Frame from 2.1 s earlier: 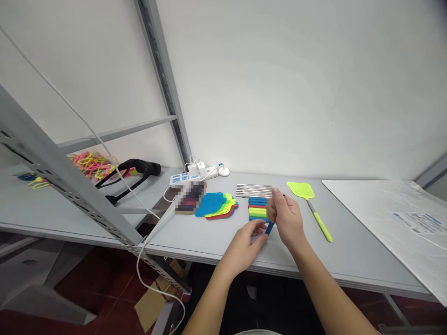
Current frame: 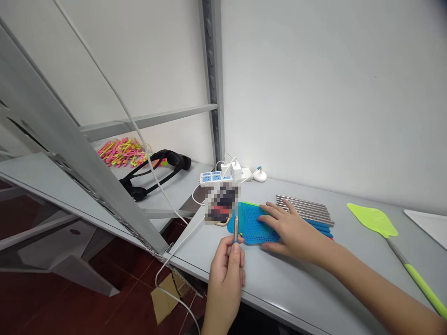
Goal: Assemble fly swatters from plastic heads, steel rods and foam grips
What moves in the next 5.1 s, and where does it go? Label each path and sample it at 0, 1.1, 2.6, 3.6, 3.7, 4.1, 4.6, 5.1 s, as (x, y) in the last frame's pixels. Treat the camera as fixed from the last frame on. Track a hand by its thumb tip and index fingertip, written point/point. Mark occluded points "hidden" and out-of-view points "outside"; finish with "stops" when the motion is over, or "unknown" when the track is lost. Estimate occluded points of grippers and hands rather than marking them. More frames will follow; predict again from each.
blue plastic swatter head: (257, 225) outside outside outside hidden hidden hidden hidden
telescopic steel rod: (236, 229) (370, 276) outside outside outside outside outside outside
blue foam grip: hidden (336, 283) hidden outside outside outside (274, 308) outside
left hand: (237, 241)/(243, 242) (359, 287)/(358, 296) outside outside outside outside outside/(340, 320) outside
right hand: (264, 246)/(258, 222) outside outside outside outside outside unknown

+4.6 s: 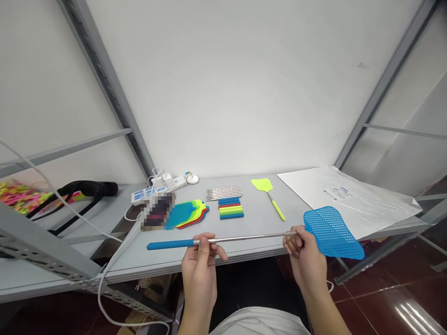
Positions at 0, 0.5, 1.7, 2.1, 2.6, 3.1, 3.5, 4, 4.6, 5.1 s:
blue plastic swatter head: (332, 233) (325, 237) (400, 235) (396, 233) (415, 232) (413, 216) (404, 223) (393, 233) (358, 222) (282, 233)
telescopic steel rod: (248, 237) (238, 249) (267, 237) (270, 241) (276, 245) (298, 234) (301, 242) (284, 244) (247, 239) (242, 242)
blue foam grip: (170, 245) (155, 268) (136, 247) (120, 256) (126, 254) (166, 246) (165, 257) (170, 257) (140, 256) (208, 251)
left hand: (203, 236)/(209, 236) (234, 244)/(244, 248) (173, 239)/(184, 238) (158, 246)/(173, 244) (161, 243)/(176, 245) (169, 238)/(178, 240) (177, 247)/(192, 244) (175, 249)/(190, 250) (149, 243)/(156, 250) (216, 244)/(229, 244)
right hand: (296, 224)/(301, 242) (275, 235)/(280, 257) (302, 225)/(312, 249) (310, 223)/(313, 246) (289, 229)/(295, 254) (319, 219)/(321, 239) (325, 227)/(310, 225) (292, 229)/(271, 220) (348, 227)/(331, 216) (268, 238)/(253, 232)

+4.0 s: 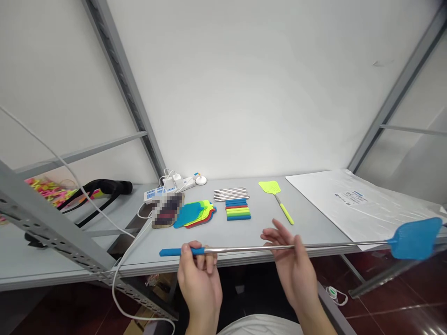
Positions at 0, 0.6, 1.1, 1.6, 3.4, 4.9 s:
blue plastic swatter head: (416, 238) (375, 227) (292, 236) (319, 222) (280, 186) (284, 187)
telescopic steel rod: (293, 247) (255, 239) (250, 243) (287, 239) (286, 197) hidden
blue foam grip: (182, 251) (154, 248) (216, 248) (257, 252) (290, 206) (284, 209)
blue foam grip: (239, 218) (239, 218) (239, 218) (239, 218) (239, 218) (244, 226)
left hand: (186, 245)/(200, 246) (161, 238)/(167, 245) (224, 242)/(237, 244) (273, 262)/(277, 248) unknown
right hand: (302, 231)/(280, 222) (363, 232)/(345, 220) (277, 240)/(261, 233) (285, 233)/(279, 238) (290, 208)/(298, 218) (226, 191)/(226, 189)

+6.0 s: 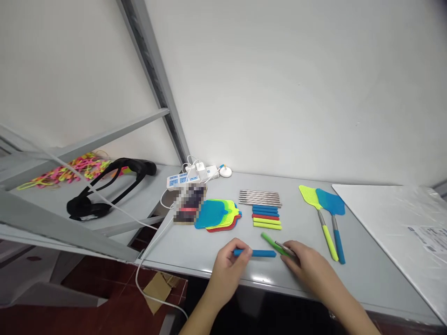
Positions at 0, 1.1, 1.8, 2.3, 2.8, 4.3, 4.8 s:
blue plastic swatter head: (210, 214) (210, 214) (210, 214) (210, 214) (210, 214) (212, 214) (249, 220)
telescopic steel rod: (285, 249) (320, 236) (294, 238) (298, 243) (289, 245) hidden hidden
blue foam grip: (255, 253) (270, 253) (271, 257) hidden hidden hidden hidden
green foam grip: (275, 245) (266, 231) stops
left hand: (251, 247)/(249, 257) (286, 254)/(272, 262) (283, 249)/(284, 263) (285, 248)/(289, 260) (289, 249)/(284, 259) (201, 231)/(211, 222) (234, 240)/(243, 237)
right hand: (284, 254)/(283, 251) (324, 214)/(310, 228) (277, 228)/(271, 229) (280, 234)/(286, 260) (273, 233)/(279, 258) unknown

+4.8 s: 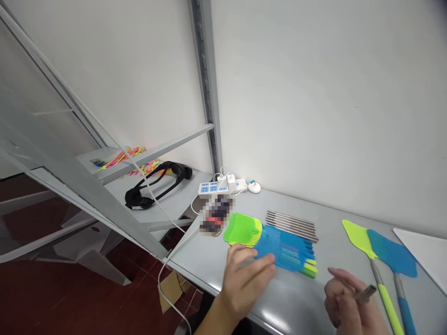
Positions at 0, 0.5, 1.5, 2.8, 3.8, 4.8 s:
blue plastic swatter head: (281, 248) (304, 287) outside (253, 244) (223, 207) (236, 171)
telescopic steel rod: hidden outside outside (302, 288) (316, 276) (358, 267)
left hand: (263, 268)/(274, 269) (302, 328)/(303, 282) outside (279, 268)/(289, 277) (246, 218)/(252, 228) (272, 196)/(276, 205)

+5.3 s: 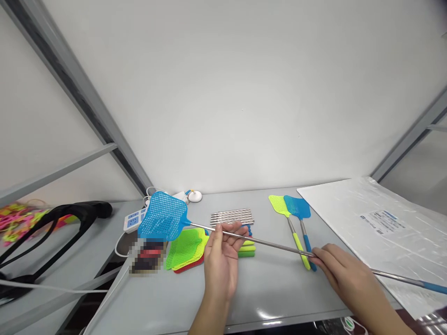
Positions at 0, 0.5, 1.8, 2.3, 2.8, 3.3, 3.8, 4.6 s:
blue foam grip: (309, 252) (309, 252) (309, 252) (309, 252) (309, 252) (309, 252) (309, 242) (303, 238)
blue plastic swatter head: (163, 217) (166, 230) (164, 234) (220, 210) (269, 199) (269, 198) (267, 202) (263, 207)
telescopic steel rod: (293, 250) (301, 256) (229, 240) (254, 239) (279, 216) (278, 217) (280, 223) (277, 227)
blue foam grip: (435, 288) (427, 282) (279, 245) (272, 254) (286, 229) (288, 240) (292, 243) (287, 243)
left hand: (221, 226)/(229, 229) (186, 231)/(194, 228) (184, 232)/(190, 227) (241, 227)/(248, 222) (282, 264)/(293, 256) (289, 264)/(297, 250) (302, 268)/(304, 258) (242, 269)/(244, 260)
right hand: (315, 260)/(312, 256) (323, 266)/(323, 261) (277, 249)/(279, 247) (273, 259)/(272, 266) (289, 236)/(289, 234) (317, 246)/(312, 241) (311, 252)/(306, 247) (282, 251)/(281, 246)

